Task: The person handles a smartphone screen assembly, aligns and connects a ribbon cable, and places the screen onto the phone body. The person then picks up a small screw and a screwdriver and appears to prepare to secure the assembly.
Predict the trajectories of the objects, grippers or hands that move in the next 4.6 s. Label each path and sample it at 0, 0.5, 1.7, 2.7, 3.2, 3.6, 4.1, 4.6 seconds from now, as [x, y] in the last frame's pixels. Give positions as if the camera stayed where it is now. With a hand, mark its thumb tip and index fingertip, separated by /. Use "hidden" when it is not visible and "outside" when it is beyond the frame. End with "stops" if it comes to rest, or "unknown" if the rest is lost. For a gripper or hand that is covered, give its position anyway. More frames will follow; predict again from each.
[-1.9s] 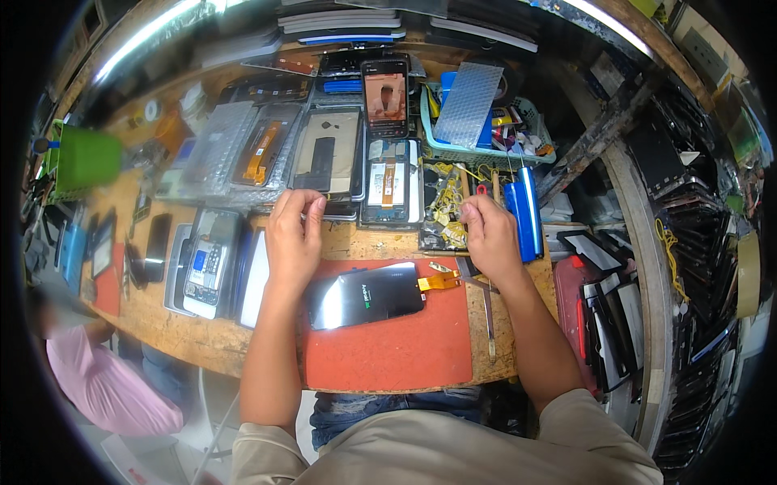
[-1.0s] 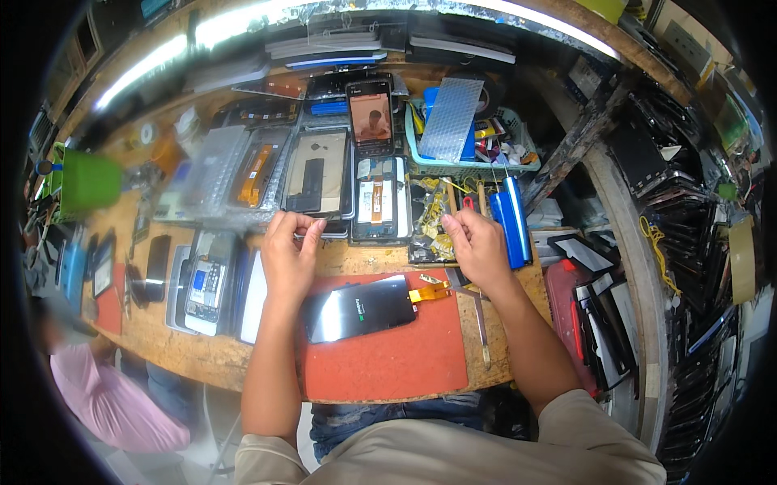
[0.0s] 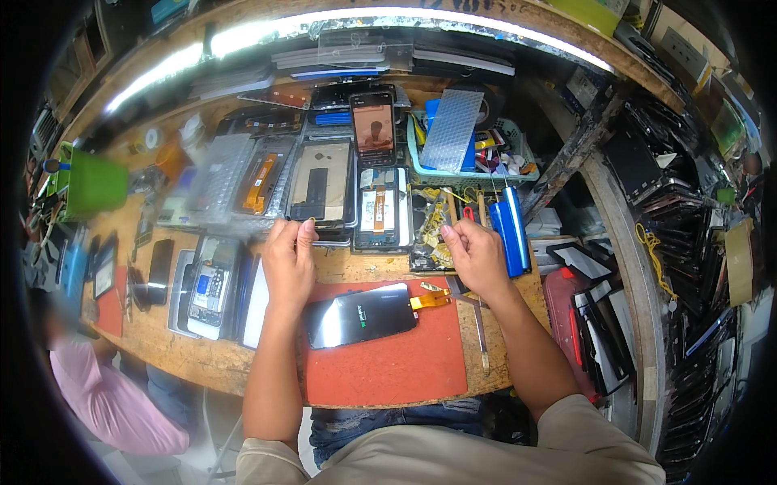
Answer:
left hand: [313, 223]/[308, 236] [314, 225]/[309, 225] [315, 233]/[313, 232] [320, 229]/[315, 230] [359, 252]/[359, 251] [386, 264]/[383, 269] [333, 234]/[346, 262] [327, 232]/[343, 257]
right hand: [444, 227]/[455, 243] [450, 230]/[452, 228] [447, 227]/[455, 237] [453, 228]/[453, 218] [414, 262]/[414, 242] [398, 277]/[400, 274] [421, 251]/[423, 254] [420, 247]/[432, 260]

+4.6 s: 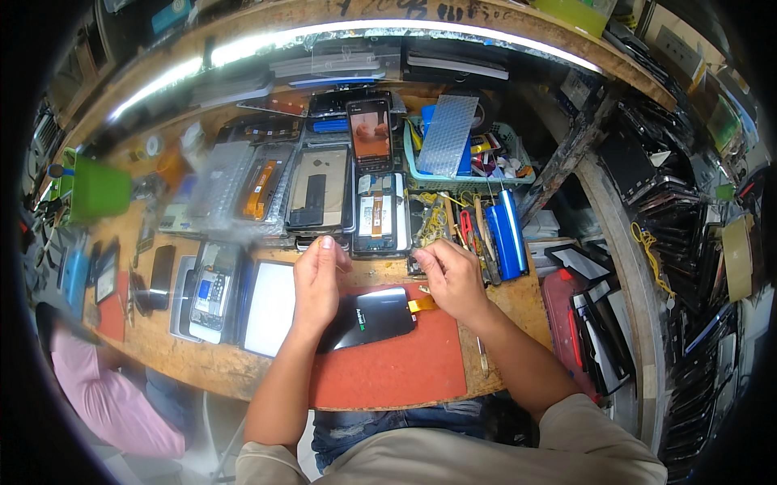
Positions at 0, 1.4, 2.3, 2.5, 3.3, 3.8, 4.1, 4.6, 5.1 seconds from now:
left hand: [326, 237]/[342, 261] [335, 246]/[335, 240] unknown
right hand: [417, 251]/[430, 264] [424, 245]/[431, 253] [419, 245]/[428, 250] [418, 246]/[429, 252] [414, 246]/[425, 250] [411, 245]/[419, 248] [413, 244]/[420, 248] [428, 236]/[433, 235] [529, 185]/[526, 186]

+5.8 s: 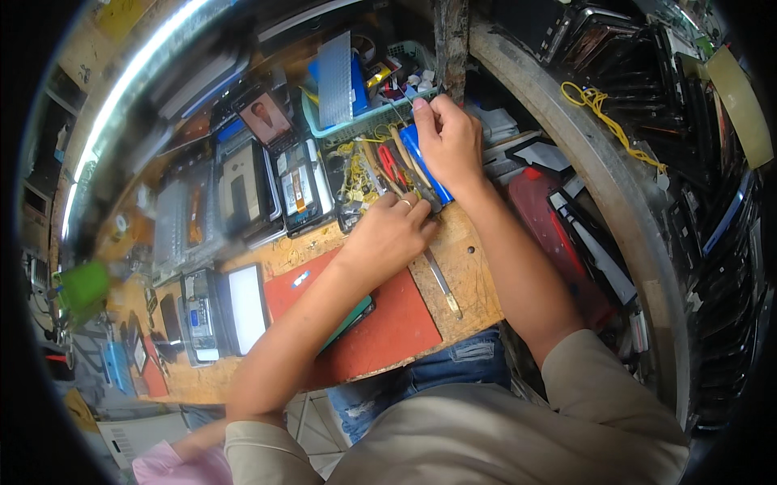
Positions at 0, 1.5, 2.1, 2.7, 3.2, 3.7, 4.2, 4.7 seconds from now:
red-handled cutters: [390, 164] [390, 164] [347, 146] [373, 194] stops
left hand: [416, 236]/[418, 229] [343, 178]/[358, 160] [334, 173]/[336, 156] [288, 216]/[286, 213] [265, 240]/[265, 235] [247, 258]/[244, 250] [337, 354]/[291, 312] [350, 363]/[287, 327]
right hand: [416, 98]/[429, 120] [410, 109]/[426, 126] [422, 100]/[436, 120] [403, 116]/[412, 121] [391, 137]/[397, 141] [398, 133]/[402, 135] [395, 129]/[417, 144] [380, 227]/[365, 219]

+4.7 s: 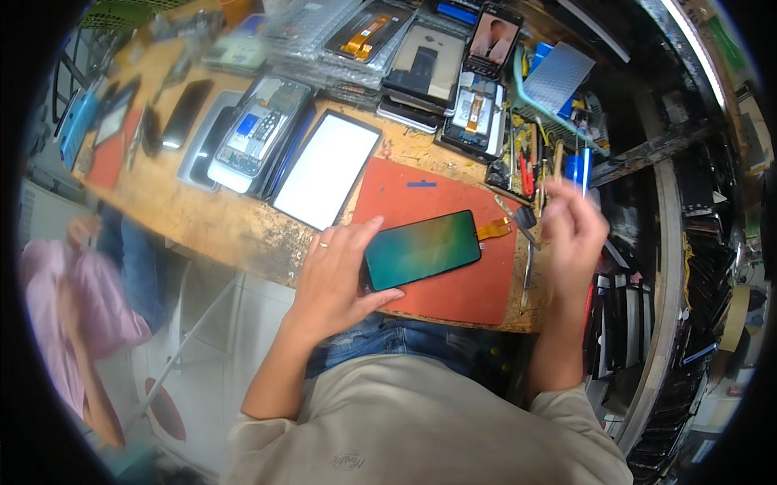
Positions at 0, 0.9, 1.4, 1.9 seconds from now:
right hand: [549, 209]/[538, 192] [458, 309]/[474, 262] [394, 323]/[402, 270] [392, 327]/[403, 272]

